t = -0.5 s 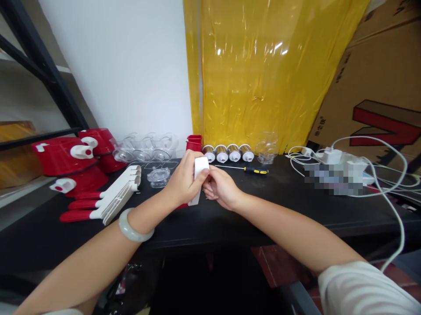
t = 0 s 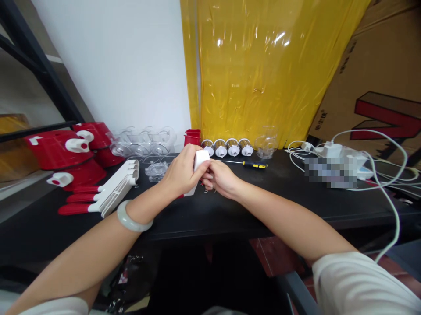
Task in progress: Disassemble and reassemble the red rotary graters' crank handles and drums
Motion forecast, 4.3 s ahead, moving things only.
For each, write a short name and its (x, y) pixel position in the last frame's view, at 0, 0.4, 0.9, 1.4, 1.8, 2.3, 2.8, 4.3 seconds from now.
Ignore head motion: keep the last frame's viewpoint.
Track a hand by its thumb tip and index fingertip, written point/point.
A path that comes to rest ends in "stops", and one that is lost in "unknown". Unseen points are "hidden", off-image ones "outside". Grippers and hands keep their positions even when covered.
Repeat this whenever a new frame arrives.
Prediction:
white crank handle with red grip: (196, 175) (196, 173) (188, 183) (183, 185) stops
white plastic crank cover strip: hidden hidden (214, 165) (207, 168) (205, 169) (203, 162) (175, 175) (119, 183)
left hand: (207, 161)/(203, 154) (203, 157)/(199, 150) (203, 158)/(198, 160) (193, 175)/(195, 159) (193, 174)/(200, 165) (205, 170)/(205, 166) (167, 187)/(167, 183) (125, 192)/(111, 187)
right hand: (203, 163)/(206, 167) (203, 158)/(209, 164) (220, 150)/(225, 156) (215, 157)/(217, 160) (212, 160)/(213, 162) (212, 156)/(213, 162) (200, 165)/(201, 176) (194, 171)/(197, 178)

